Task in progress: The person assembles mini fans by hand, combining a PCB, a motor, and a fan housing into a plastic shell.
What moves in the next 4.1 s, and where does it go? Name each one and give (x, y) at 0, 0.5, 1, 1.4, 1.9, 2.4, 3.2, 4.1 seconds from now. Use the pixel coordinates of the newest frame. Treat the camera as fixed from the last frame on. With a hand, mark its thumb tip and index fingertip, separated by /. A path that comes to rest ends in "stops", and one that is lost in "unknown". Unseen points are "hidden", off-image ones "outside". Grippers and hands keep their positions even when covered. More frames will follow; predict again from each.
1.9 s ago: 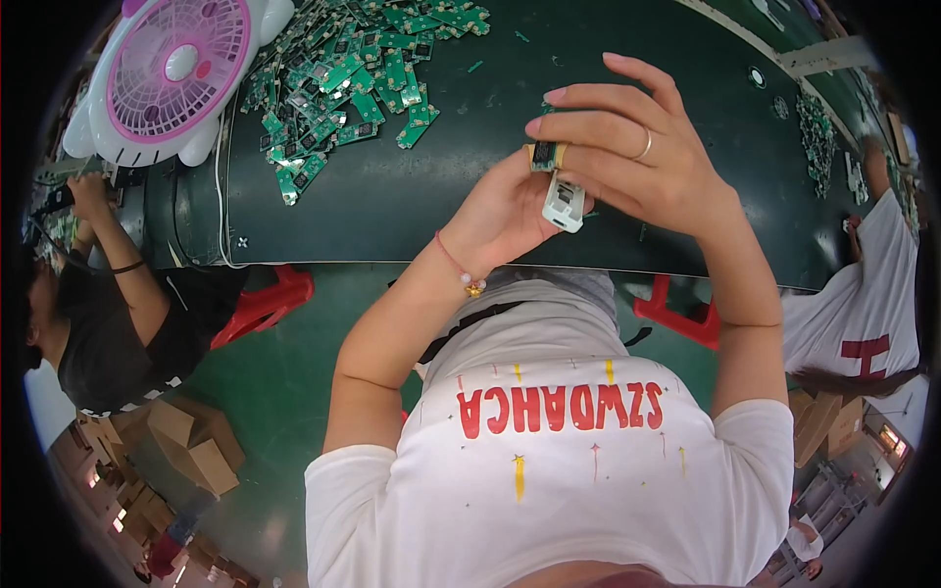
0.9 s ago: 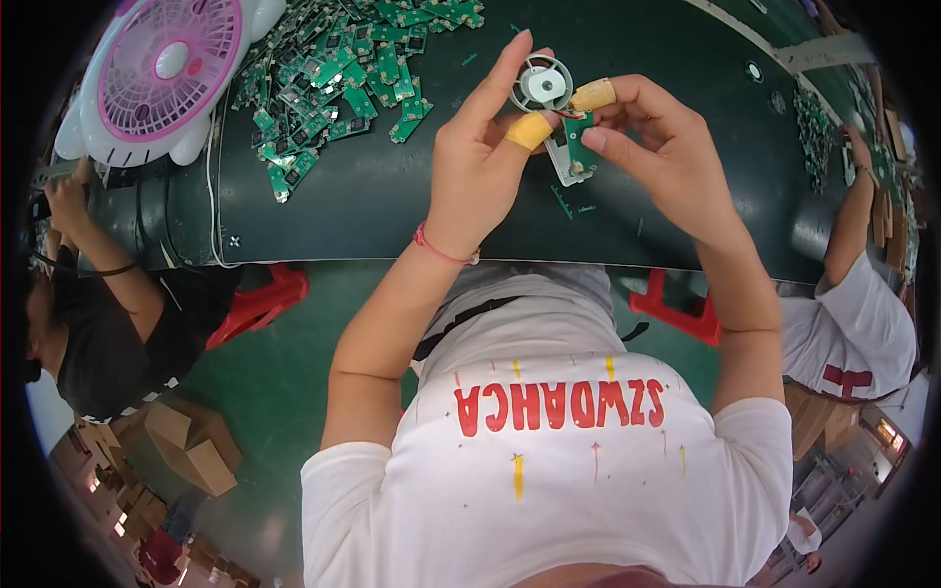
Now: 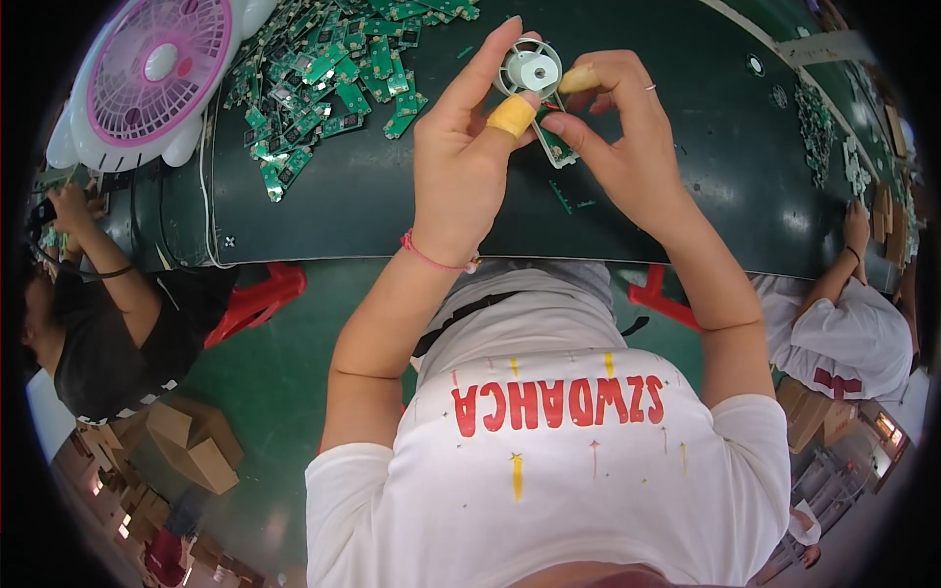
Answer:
white plastic fan shell with motor: (543, 101) outside outside outside outside outside outside hidden
green circuit board: (556, 138) outside outside outside outside outside outside hidden
white plastic fan shell with motor: hidden outside outside outside outside outside (673, 19) (589, 116)
white plastic fan shell with motor: hidden outside outside outside outside outside (704, 3) (675, 30)
left hand: (528, 98)/(509, 28) (543, 41)/outside (562, 89)/(571, 49) (563, 86)/(576, 53) (550, 108)/(564, 83) (550, 105)/(565, 88) (563, 91)/(586, 80) (569, 176)/(580, 127)
right hand: (549, 124)/(567, 82) (548, 46)/(540, 68) outside outside outside outside (684, 43)/(677, 13) (590, 130)/(589, 104)

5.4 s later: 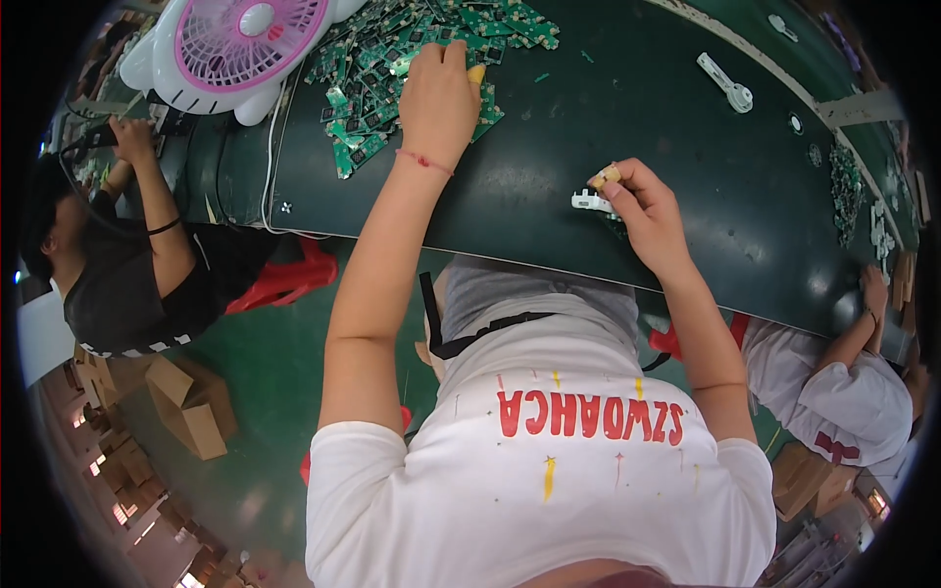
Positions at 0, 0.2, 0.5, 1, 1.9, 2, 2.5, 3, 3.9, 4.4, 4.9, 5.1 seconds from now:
white plastic fan shell with motor: (597, 204) (596, 210) (602, 212) (646, 215) (644, 214) (618, 215) (655, 215) (695, 236) (690, 247) (678, 240) (621, 146) (615, 175)
green circuit board: hidden hidden (479, 66) (607, 145) (619, 157) (605, 151) (636, 163) (656, 181) (650, 194) (640, 198) (636, 94) (637, 110)
left hand: (476, 69)/(464, 47) (458, 71)/(456, 36) (466, 77)/(478, 56) (591, 159)/(593, 138) (587, 171)/(629, 150) (589, 177)/(625, 144) (596, 176)/(646, 143) (609, 186)/(661, 153) (599, 199)/(661, 170) (594, 201)/(656, 172) (581, 137)/(563, 71) (569, 140)/(616, 188)
right hand: (606, 186)/(600, 185) (603, 193)/(600, 189) (607, 192)/(601, 189) (621, 176)/(610, 188) (621, 170)/(596, 175) (617, 187)/(599, 184) (637, 179)/(619, 188) (658, 180)/(633, 203) (649, 203)/(646, 230) (646, 206)/(631, 213) (619, 162)/(620, 158) (622, 179)/(627, 171)

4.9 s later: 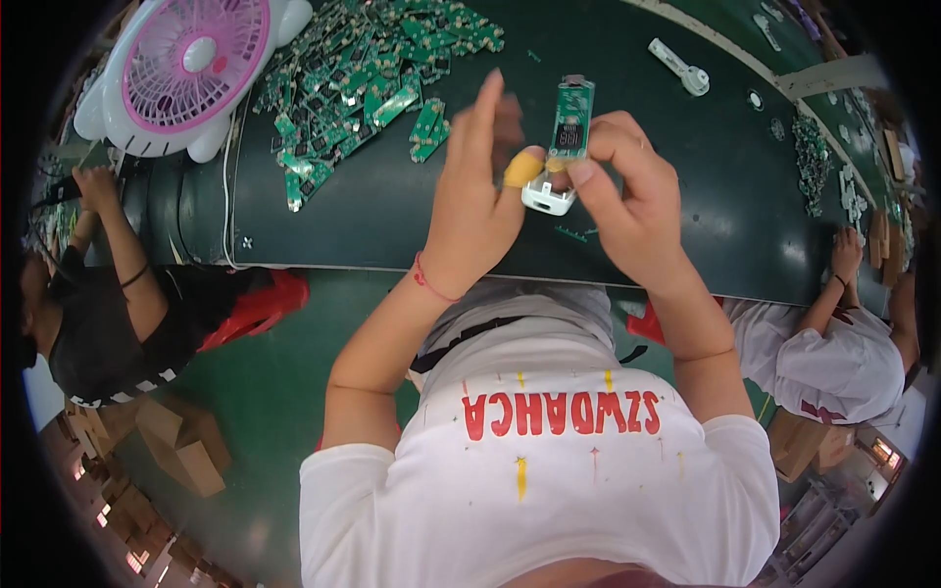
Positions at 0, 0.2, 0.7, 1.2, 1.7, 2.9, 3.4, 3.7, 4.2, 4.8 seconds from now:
white plastic fan shell with motor: (548, 193) (552, 201) (535, 178) (542, 167) (547, 165) outside outside stops
green circuit board: (570, 119) (567, 137) (555, 134) (566, 187) (554, 196) outside outside stops
white plastic fan shell with motor: hidden hidden hidden hidden hidden outside outside outside outside (558, 191)
left hand: (528, 149)/(504, 82) (517, 151)/(569, 194) (522, 146)/(521, 110) (534, 157)/(513, 87) (537, 145)/(523, 78) (565, 130)/(580, 93) (551, 144)/(562, 121) (558, 147)/(572, 127) (562, 121)/(576, 98) (533, 194)/(538, 179)
right hand: (568, 172)/(569, 167) (574, 186)/(578, 178) (583, 157)/(571, 139) (565, 176)/(559, 142) (556, 183)/(564, 151) outside outside outside (678, 24)/(676, 9) (568, 198)/(560, 176)

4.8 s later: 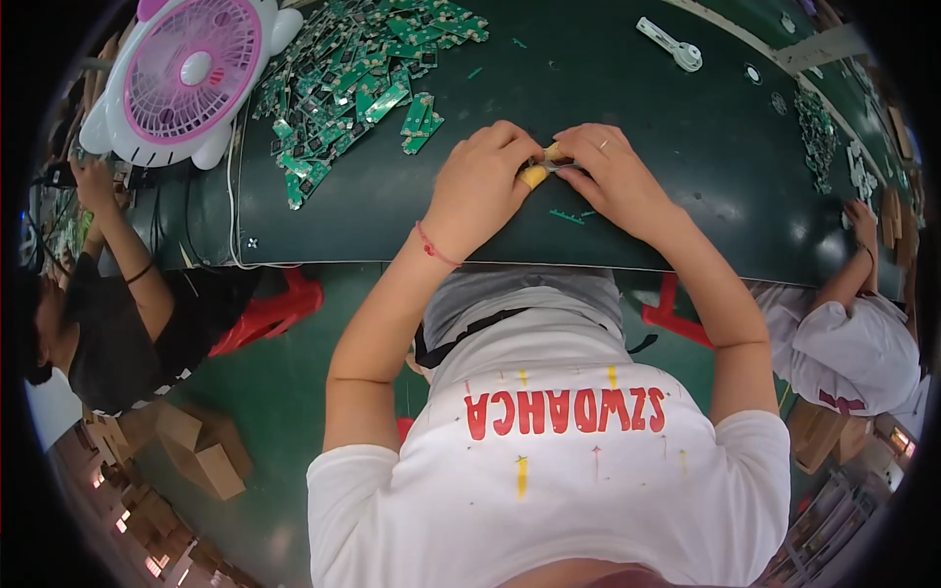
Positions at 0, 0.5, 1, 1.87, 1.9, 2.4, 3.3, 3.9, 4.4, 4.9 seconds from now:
white plastic fan shell with motor: (547, 163) (553, 158) (574, 182) (570, 203) (570, 201) (601, 205) (558, 231) (578, 190) (587, 130) (585, 123)
green circuit board: hidden (424, 111) (462, 161) (569, 144) (569, 142) (574, 155) (534, 191) (576, 160) (610, 136) (603, 154)
left hand: (531, 174)/(534, 158) (414, 116)/(411, 96) (460, 172)/(462, 116) (536, 167)/(576, 112) (535, 167)/(575, 110) (538, 172)/(580, 120) (538, 175)/(563, 199) (529, 180)/(510, 110) (559, 136)/(564, 99) (565, 142)/(570, 72)
right hand: (567, 176)/(557, 154) (567, 172)/(563, 159) (579, 165)/(574, 159) (576, 158)/(578, 161) (576, 157)/(579, 160) (576, 161)/(577, 171) (550, 203)/(549, 199) (570, 172)/(556, 149) (617, 142)/(620, 133) (607, 148)/(607, 119)

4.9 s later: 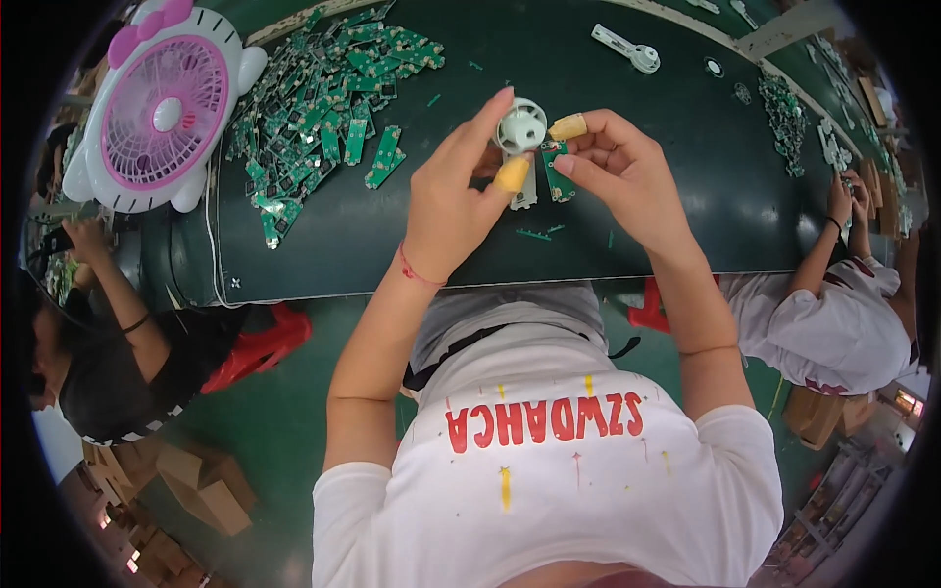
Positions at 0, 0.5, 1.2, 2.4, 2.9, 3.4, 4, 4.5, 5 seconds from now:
white plastic fan shell with motor: (520, 151) (514, 139) (505, 156) (529, 146) (519, 173) (524, 194) (527, 187) (521, 182) (496, 182)
green circuit board: (559, 171) (531, 170) (517, 184) hidden (533, 210) (531, 234) (532, 228) (517, 225) (502, 221)
round green fan grille: (713, 66) (713, 66) (713, 66) (680, 46) (615, 138) (562, 169) (588, 152) (600, 120) (527, 152)
left hand: (521, 163)/(517, 93) (502, 139)/(478, 74) (512, 151)/(486, 95) (525, 169)/(554, 158) (514, 204)/(550, 202) (509, 261)/(531, 225) (520, 234)/(535, 221) (516, 208)/(546, 208) (496, 223)/(504, 201)
right hand: (562, 164)/(561, 134) (537, 168)/(537, 133) (512, 176)/(514, 175) (714, 42)/(658, 15) (658, 168)/(592, 61) (584, 180)/(560, 164) (577, 162)/(571, 130) (608, 125)/(594, 55) (541, 152)/(508, 132)

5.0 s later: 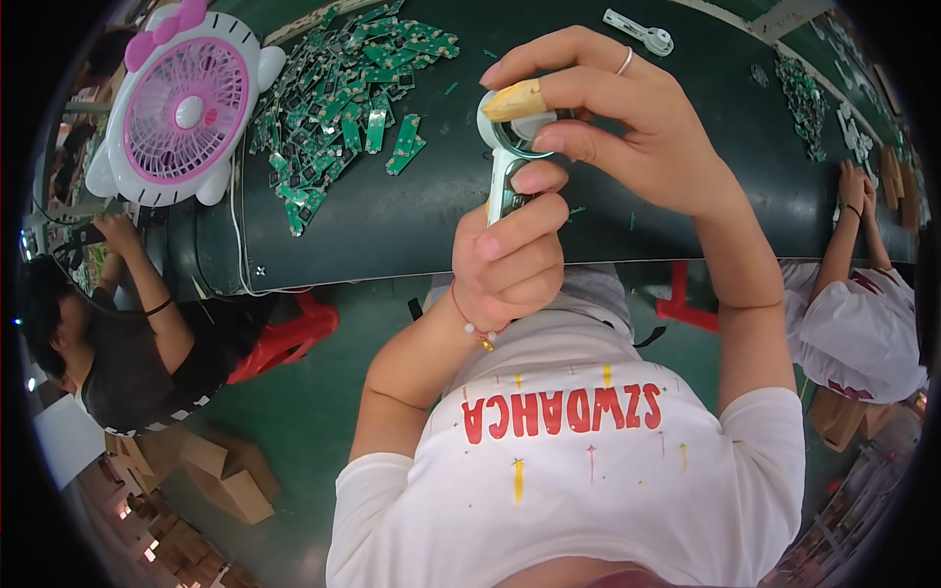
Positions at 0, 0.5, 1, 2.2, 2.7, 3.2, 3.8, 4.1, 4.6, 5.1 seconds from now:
white plastic fan shell with motor: (507, 160) (512, 176) (527, 183) (549, 164) (559, 184) (524, 179) (577, 182) (584, 184) (525, 169) (509, 214)
green circuit board: (515, 198) (515, 220) (532, 223) hidden hidden (530, 224) (534, 216) (537, 212) (541, 205) (515, 246)
round green fan grille: (531, 125) (553, 135) (555, 146) (586, 125) (591, 152) (558, 144) (611, 145) (606, 147) (544, 129) (539, 167)
left hand: (509, 200)/(515, 178) (509, 215)/(510, 213) (519, 211)/(537, 218) (527, 178)/(570, 183) (540, 199)/(564, 162) (516, 222)/(530, 221) (563, 200)/(595, 230) (573, 205)/(607, 241) (534, 219)/(533, 237) (441, 332)/(483, 282)
right hand: (550, 130)/(515, 110) (579, 206)/(532, 105) (557, 233)/(491, 113) (612, 131)/(499, 71) (641, 116)/(506, 124) (522, 15)/(452, 117) (544, 7)/(488, 124) (577, 25)/(506, 145) (440, 7)/(409, 101) (586, 284)/(450, 153)

